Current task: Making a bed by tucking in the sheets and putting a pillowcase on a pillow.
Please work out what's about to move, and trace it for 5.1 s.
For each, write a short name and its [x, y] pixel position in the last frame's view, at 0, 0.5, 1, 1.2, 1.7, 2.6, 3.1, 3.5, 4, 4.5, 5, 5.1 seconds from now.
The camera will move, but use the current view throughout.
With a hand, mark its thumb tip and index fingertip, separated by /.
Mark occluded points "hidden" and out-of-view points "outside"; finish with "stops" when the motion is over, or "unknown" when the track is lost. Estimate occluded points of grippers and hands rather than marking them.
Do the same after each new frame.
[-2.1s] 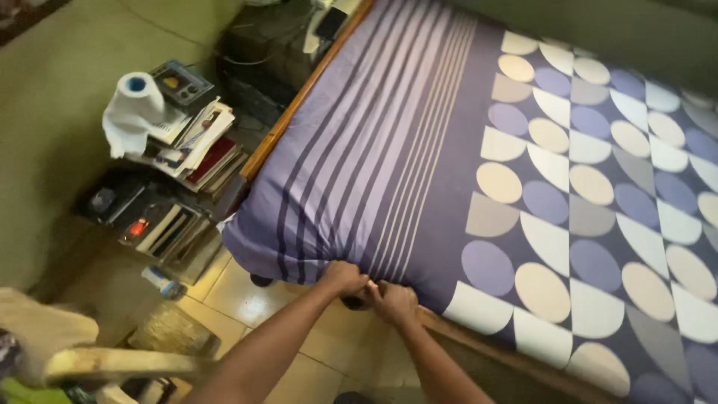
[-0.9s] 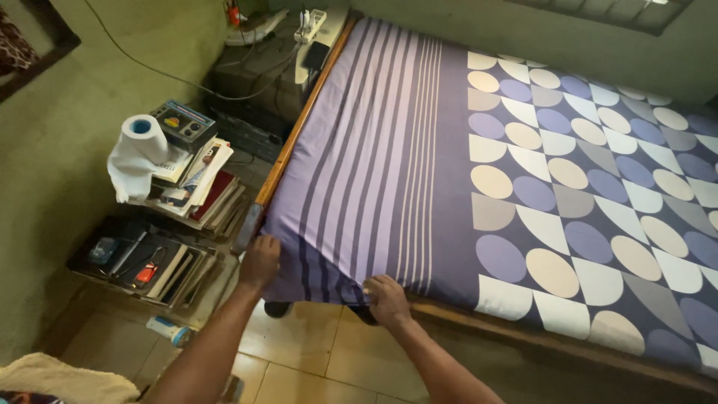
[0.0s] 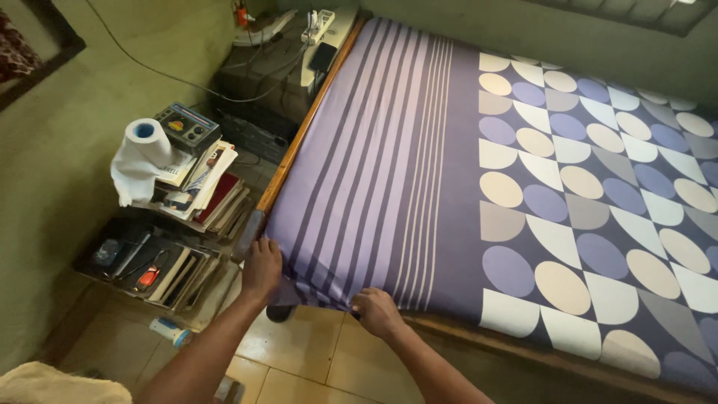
purple patterned bed sheet: [514, 195] [511, 197] [505, 201] [511, 200] [509, 205] [508, 208] [509, 206] [509, 199] [501, 203] [491, 206] [489, 196] [488, 195]
left hand: [274, 254]/[271, 246] [263, 261]/[263, 266] [261, 251]/[259, 251] [304, 280]/[302, 271] [334, 283]/[327, 283] [348, 284]/[335, 291] [374, 313]/[366, 299] [373, 302]/[367, 297] [365, 317]/[362, 301] [291, 290]/[285, 275] [296, 259]/[285, 261] [294, 259]/[284, 259]
right hand: [359, 309]/[357, 305] [356, 305]/[354, 304] [346, 308]/[360, 293] [347, 295]/[363, 297] [367, 335]/[372, 301] [373, 327]/[379, 303] [371, 305]/[387, 312] [394, 319]/[404, 305] [391, 322]/[421, 318] [389, 322]/[417, 327] [319, 299]/[317, 274] [304, 296]/[306, 267]

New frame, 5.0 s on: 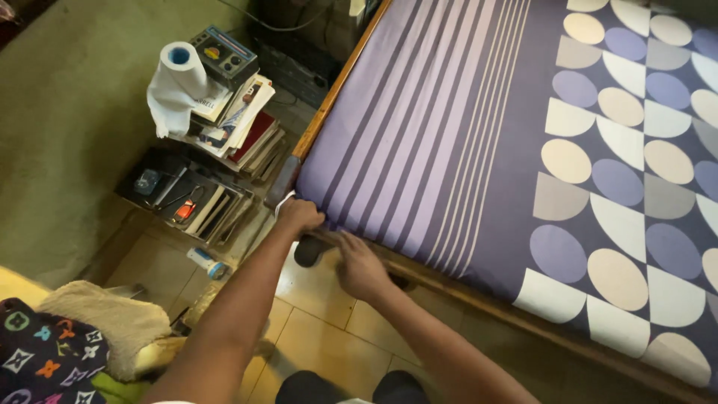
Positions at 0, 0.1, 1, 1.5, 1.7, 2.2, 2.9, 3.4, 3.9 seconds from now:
purple patterned bed sheet: [550, 171] [548, 169] [542, 159] [539, 156] [535, 148] [536, 151] [585, 182] [588, 193] [590, 204]
left hand: [321, 215]/[309, 215] [319, 215]/[307, 213] [319, 216]/[310, 216] [322, 214]/[307, 211] [329, 221]/[309, 214] [314, 223]/[310, 212] [331, 246]/[332, 232] [382, 252]/[363, 248] [383, 261]/[363, 249]
right hand: [342, 263]/[342, 237] [327, 258]/[331, 228] [325, 263]/[332, 226] [313, 237]/[319, 222] [325, 239]/[333, 212] [320, 224]/[320, 214] [417, 273]/[446, 268] [450, 325]/[458, 293] [498, 323]/[514, 313]

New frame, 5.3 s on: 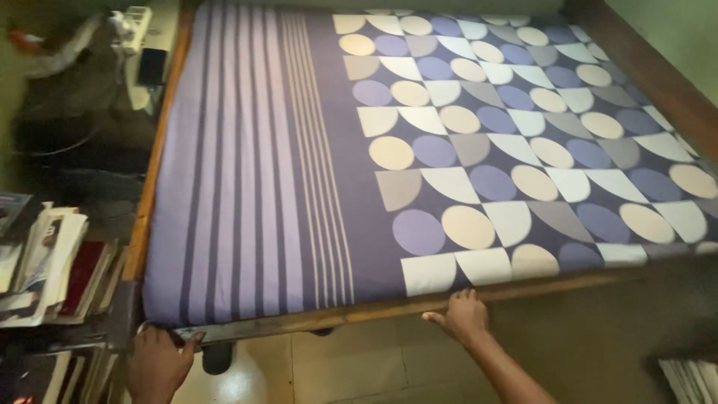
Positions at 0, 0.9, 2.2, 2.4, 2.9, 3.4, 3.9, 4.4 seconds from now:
purple patterned bed sheet: [409, 159] [398, 162] [389, 170] [387, 169] [399, 173] [401, 183] [409, 173] [417, 174]
left hand: [196, 332]/[159, 341] [214, 323]/[185, 331] [261, 315]/[235, 325] [247, 325]/[236, 316] [281, 334]/[261, 314] [364, 324]/[351, 312] [380, 315]/[350, 309] [381, 321]/[354, 314]
right hand: [424, 315]/[456, 293] [412, 318]/[428, 286] [354, 314]/[367, 301] [370, 330]/[376, 307] [412, 311]/[424, 290] [399, 300]/[423, 305] [412, 307]/[430, 304] [457, 306]/[479, 299]

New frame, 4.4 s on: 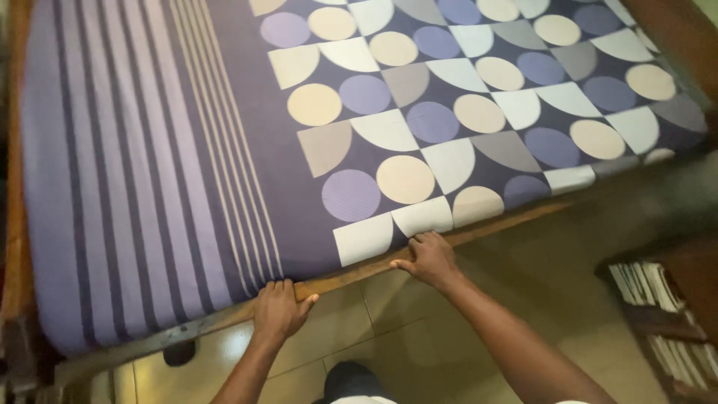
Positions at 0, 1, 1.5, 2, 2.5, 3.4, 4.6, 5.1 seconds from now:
purple patterned bed sheet: [331, 129] [349, 127] [387, 105] [396, 98] [375, 89] [417, 84] [438, 62] [414, 77]
left hand: [316, 295]/[288, 293] [390, 281]/[378, 257] [438, 255]/[421, 226] [423, 252]/[410, 245] [424, 268]/[411, 251] [474, 242]/[451, 251] [557, 206]/[546, 199] [475, 238]/[481, 220]
right hand: [392, 265]/[415, 252] [392, 277]/[407, 247] [520, 207]/[535, 188] [507, 199]/[516, 202] [502, 229]/[514, 208] [531, 195]/[534, 199] [575, 172]/[578, 175] [594, 164]/[596, 165]

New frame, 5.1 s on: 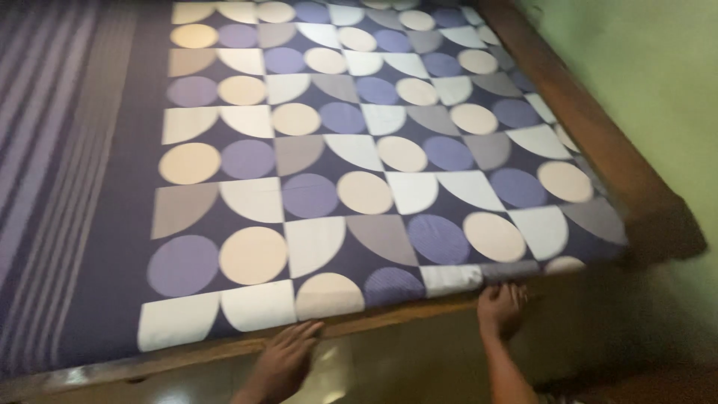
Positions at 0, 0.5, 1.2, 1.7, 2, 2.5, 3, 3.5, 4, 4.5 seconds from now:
purple patterned bed sheet: [280, 168] [236, 170] [197, 163] [137, 176] [148, 184] [217, 189] [223, 197] [236, 196] [236, 189] [256, 167]
left hand: [305, 358]/[315, 336] [120, 340]/[88, 319] outside outside outside [160, 284]/[150, 258] [119, 297]/[112, 276] [32, 329]/[18, 325] [273, 236]/[274, 211] [224, 201]/[214, 178]
right hand: [496, 286]/[501, 288] [274, 314]/[289, 293] [256, 307]/[272, 275] [154, 323]/[170, 284] [137, 321]/[154, 285] [217, 263]/[234, 237] [326, 264]/[350, 246] [434, 253]/[457, 238] [283, 241]/[293, 217] [386, 208]/[395, 191]

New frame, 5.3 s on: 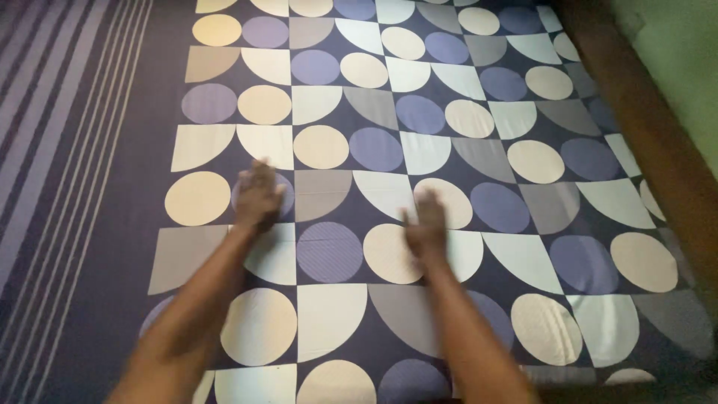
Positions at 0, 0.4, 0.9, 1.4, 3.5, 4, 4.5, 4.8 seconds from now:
purple patterned bed sheet: [309, 196] [320, 189] [334, 190] [342, 177] [386, 175] [423, 173] [459, 189] [473, 188]
left hand: [283, 190]/[269, 162] [191, 208]/[177, 188] [310, 195]/[296, 168] [279, 176]/[266, 162] unknown
right hand: [404, 212]/[424, 193] [494, 219]/[513, 208] [358, 187]/[367, 165] [605, 219]/[629, 217] outside [620, 346]/[623, 338] [638, 327]/[644, 318] [664, 339]/[661, 335]

